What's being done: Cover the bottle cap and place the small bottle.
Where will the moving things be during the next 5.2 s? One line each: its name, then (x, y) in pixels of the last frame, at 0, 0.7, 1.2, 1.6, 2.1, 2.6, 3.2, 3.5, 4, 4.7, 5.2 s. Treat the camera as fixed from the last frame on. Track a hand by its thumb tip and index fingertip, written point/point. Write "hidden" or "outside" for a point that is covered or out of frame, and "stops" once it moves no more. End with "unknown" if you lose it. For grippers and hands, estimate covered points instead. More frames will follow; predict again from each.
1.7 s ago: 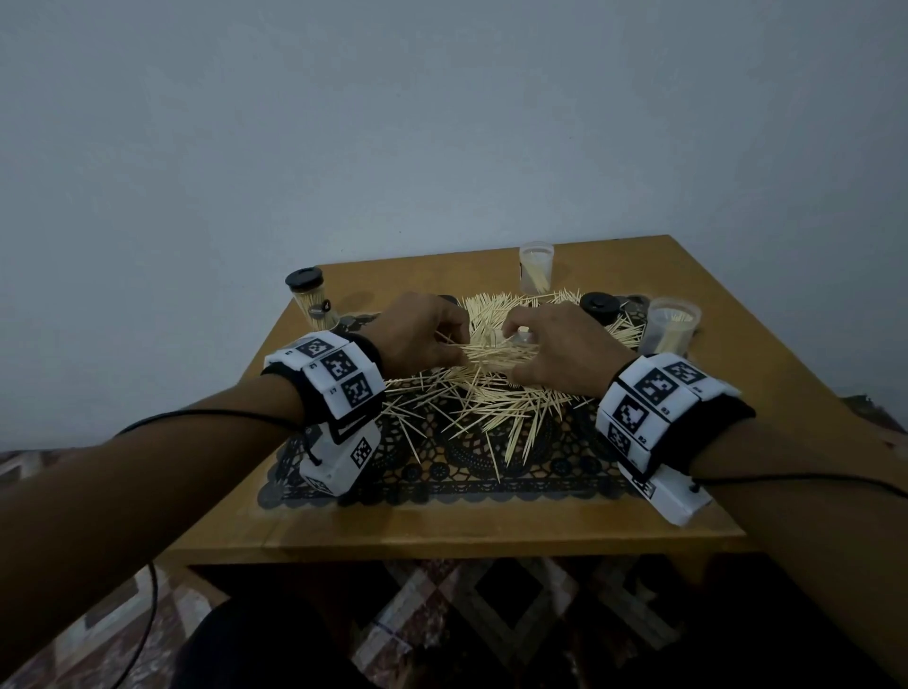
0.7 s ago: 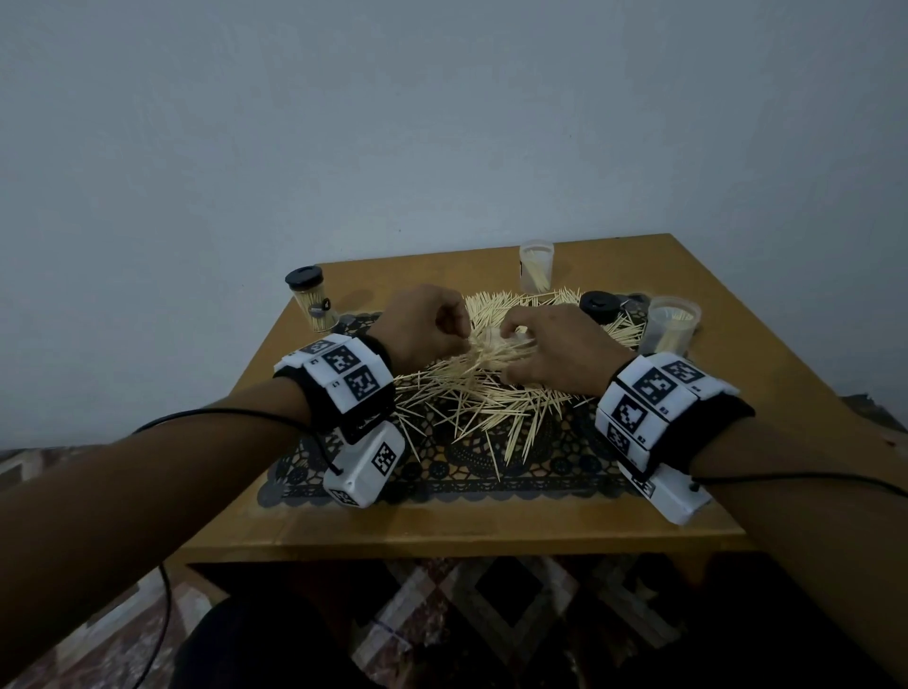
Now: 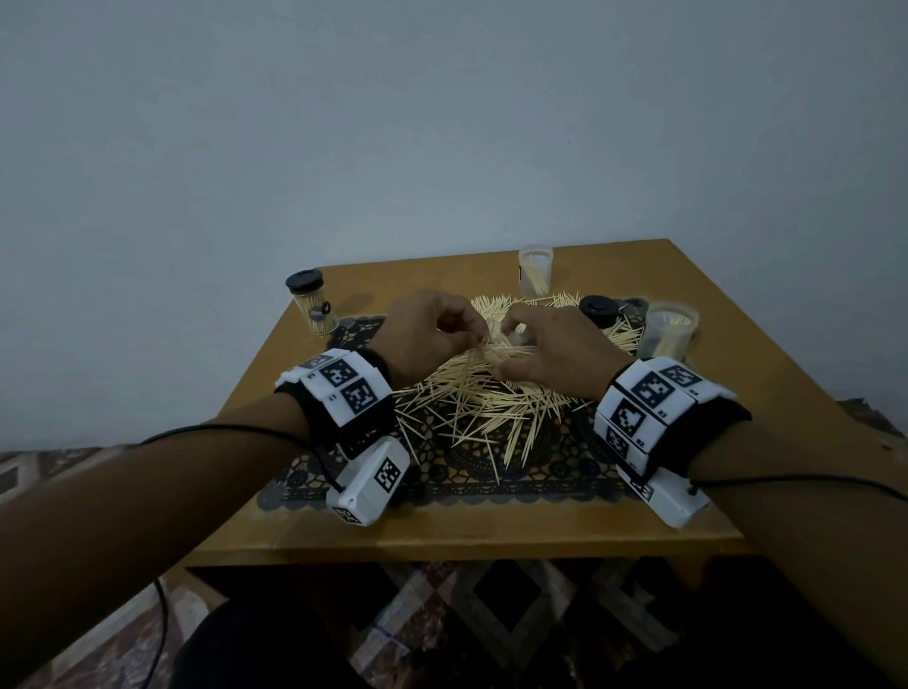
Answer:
bunch of toothpicks: hidden hidden hidden hidden (468, 372) (471, 373) (472, 368) (468, 361) (467, 344) (496, 350) (493, 348)
left hand: (474, 338)/(484, 336) (462, 361)/(484, 330) (468, 464)/(476, 450) (478, 403)/(475, 398) (474, 402)/(469, 341) (464, 389)/(462, 371) (466, 379)/(464, 370) (453, 374)/(446, 369) (451, 357)/(439, 352) (490, 361)/(482, 336) (473, 348)/(470, 333)
right hand: (490, 375)/(504, 339) (493, 372)/(507, 333) (507, 362)/(523, 327) (506, 360)/(522, 327) (506, 362)/(522, 327) (501, 366)/(520, 330) (503, 367)/(520, 333) (502, 372)/(518, 336) (513, 367)/(523, 331) (505, 378)/(511, 341) (503, 373)/(514, 337)

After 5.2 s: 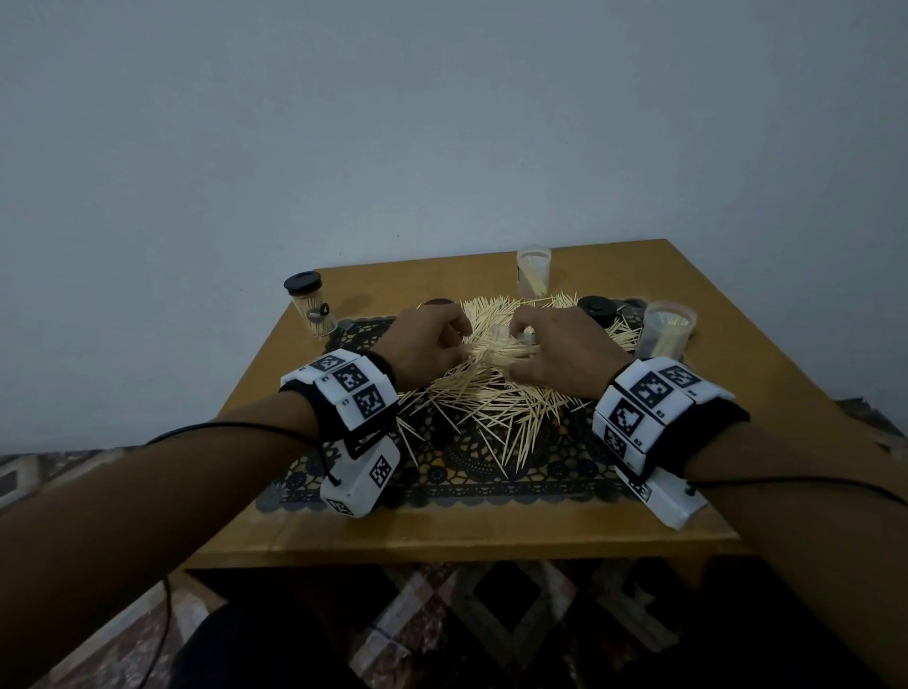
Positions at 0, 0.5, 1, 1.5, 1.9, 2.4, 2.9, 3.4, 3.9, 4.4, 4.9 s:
left hand: (471, 349)/(467, 335) (455, 331)/(467, 315) (464, 368)/(478, 338) (449, 379)/(494, 338) (461, 388)/(490, 363) (454, 382)/(488, 357) (455, 378)/(485, 352) (421, 411)/(436, 349) (376, 374)/(392, 356) (431, 390)/(434, 362) (431, 386)/(439, 375)

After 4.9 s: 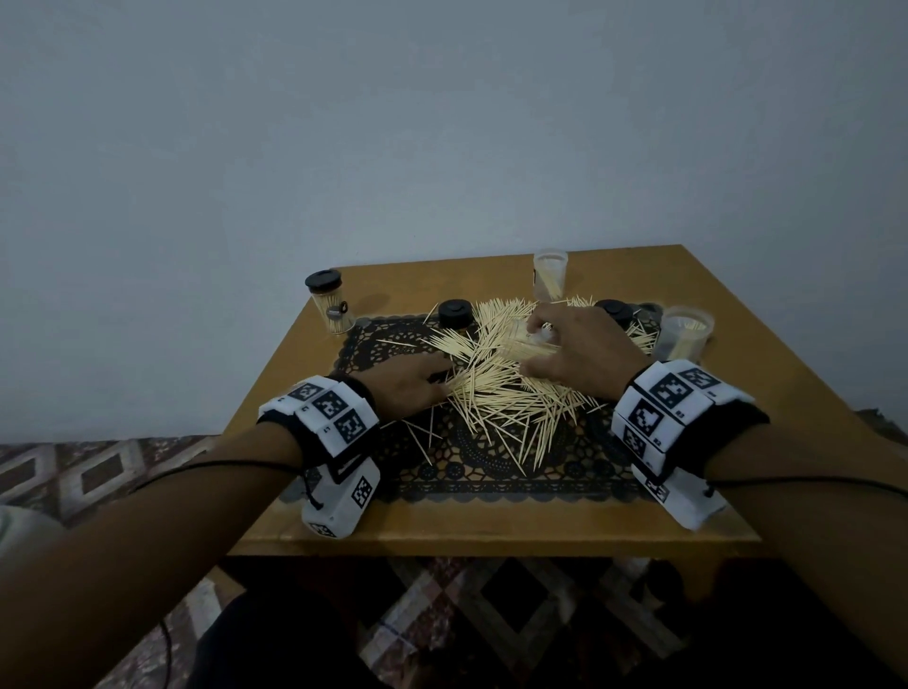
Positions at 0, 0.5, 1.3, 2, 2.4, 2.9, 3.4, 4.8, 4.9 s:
bunch of toothpicks: (463, 381) (471, 382) (466, 382) (472, 367) (488, 355) (507, 360) (497, 342) hidden hidden
left hand: (448, 384)/(456, 374) (473, 408)/(457, 386) (454, 405)/(450, 385) (448, 375)/(445, 383) (468, 357)/(468, 358) (489, 361)/(495, 353) (478, 337)/(494, 315) (445, 346)/(465, 316) (407, 344)/(430, 323)

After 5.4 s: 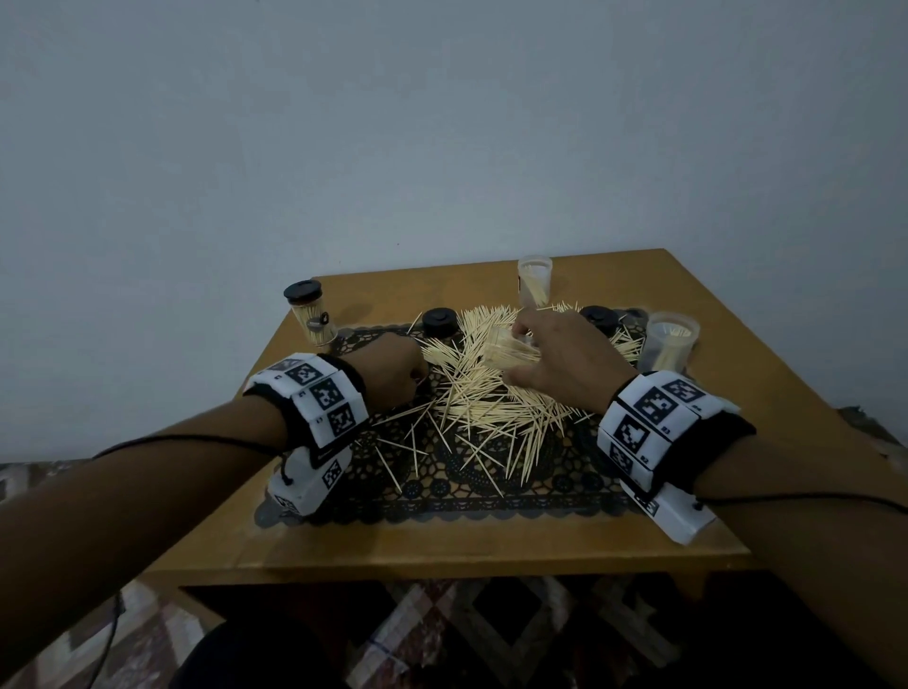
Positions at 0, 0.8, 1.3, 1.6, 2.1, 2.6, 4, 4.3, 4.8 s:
small clear plastic bottle: (512, 351) (512, 350) (513, 352) (514, 352) (513, 353) (514, 355) (515, 355) (516, 362) (543, 362)
left hand: (404, 375)/(414, 389) (397, 360)/(419, 368) (384, 412)/(359, 414) (442, 417)/(442, 399) (402, 456)/(403, 394) (443, 407)/(446, 352) (454, 390)/(456, 390) (423, 383)/(421, 386) (432, 366)/(438, 360)
right hand: (498, 379)/(516, 341) (497, 379)/(514, 342) (498, 379)/(516, 344) (500, 380)/(518, 345) (496, 383)/(514, 346) (499, 381)/(515, 344) (500, 383)/(517, 346) (501, 390)/(513, 352) (531, 389)/(539, 350)

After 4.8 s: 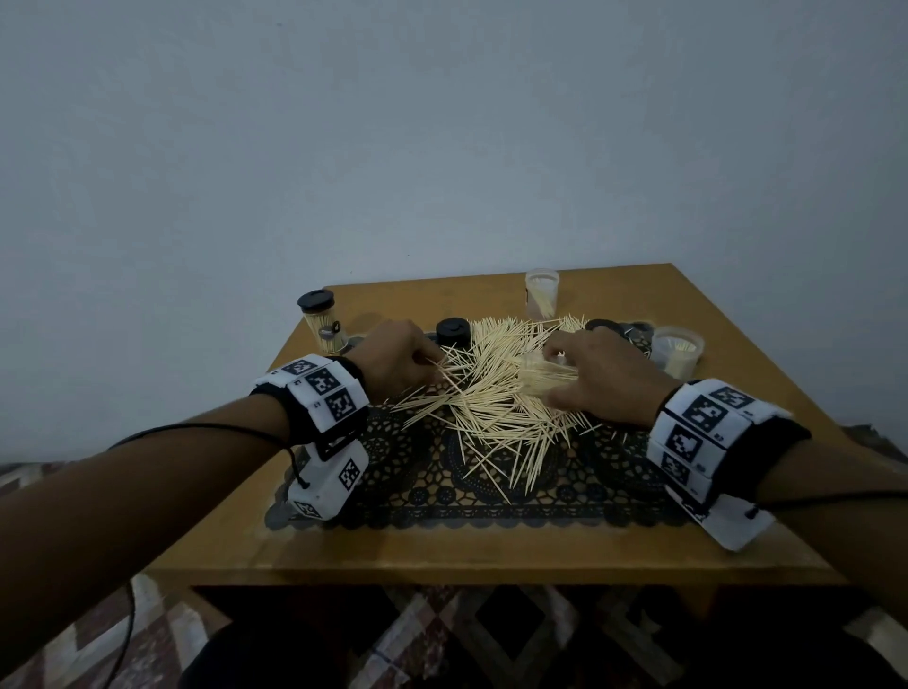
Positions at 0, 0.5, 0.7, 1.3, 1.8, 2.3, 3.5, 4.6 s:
bunch of toothpicks: (448, 374) (498, 368) (513, 365) (522, 375) (535, 375) (527, 356) (525, 376) (537, 376)
left hand: (440, 375)/(446, 370) (492, 369)/(488, 365) (500, 364)/(495, 366) (508, 380)/(507, 380) (516, 378)/(516, 370) (497, 358)/(520, 340) (503, 375)/(509, 366) (505, 403)/(536, 377)

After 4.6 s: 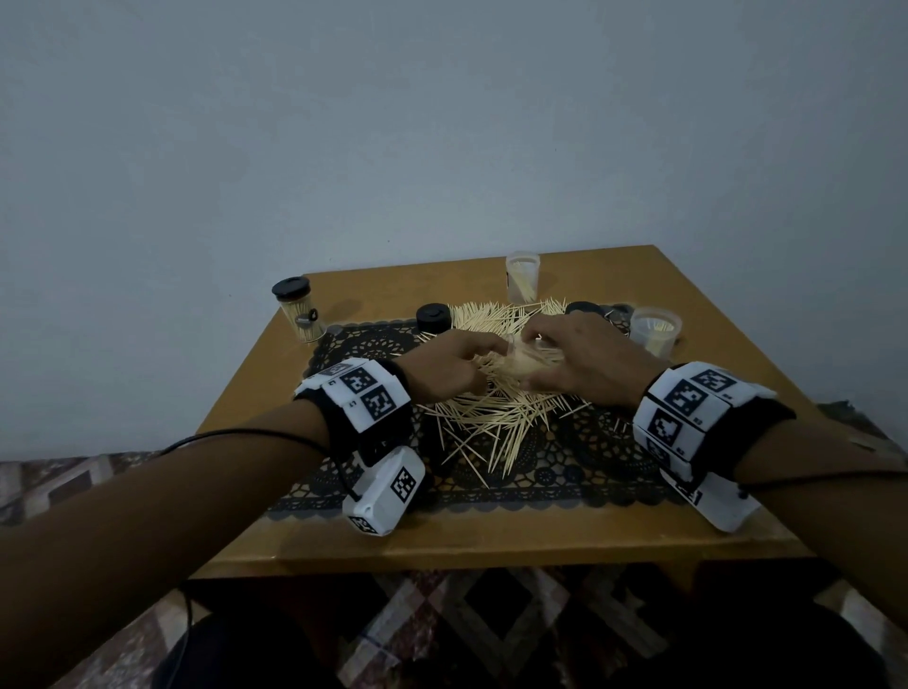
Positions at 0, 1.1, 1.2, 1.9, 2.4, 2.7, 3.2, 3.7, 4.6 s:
small clear plastic bottle: (532, 358) (526, 358) (527, 358) (539, 341) (539, 341) (534, 342) (533, 346) (530, 353) (525, 363)
bunch of toothpicks: hidden hidden hidden (481, 372) (481, 370) (479, 371) (480, 373) (462, 358) (506, 364)
left hand: (483, 388)/(514, 361) (478, 373)/(494, 312) (487, 376)/(507, 316) (488, 412)/(481, 337) (478, 392)/(469, 364) (471, 383)/(467, 368) (459, 380)/(448, 376) (441, 365)/(431, 360) (482, 371)/(483, 358)
right hand: (521, 385)/(523, 348) (508, 384)/(523, 344) (503, 383)/(522, 343) (522, 363)/(546, 326) (524, 363)/(546, 329) (519, 367)/(540, 332) (518, 372)/(539, 338) (517, 381)/(528, 340) (510, 392)/(516, 350)

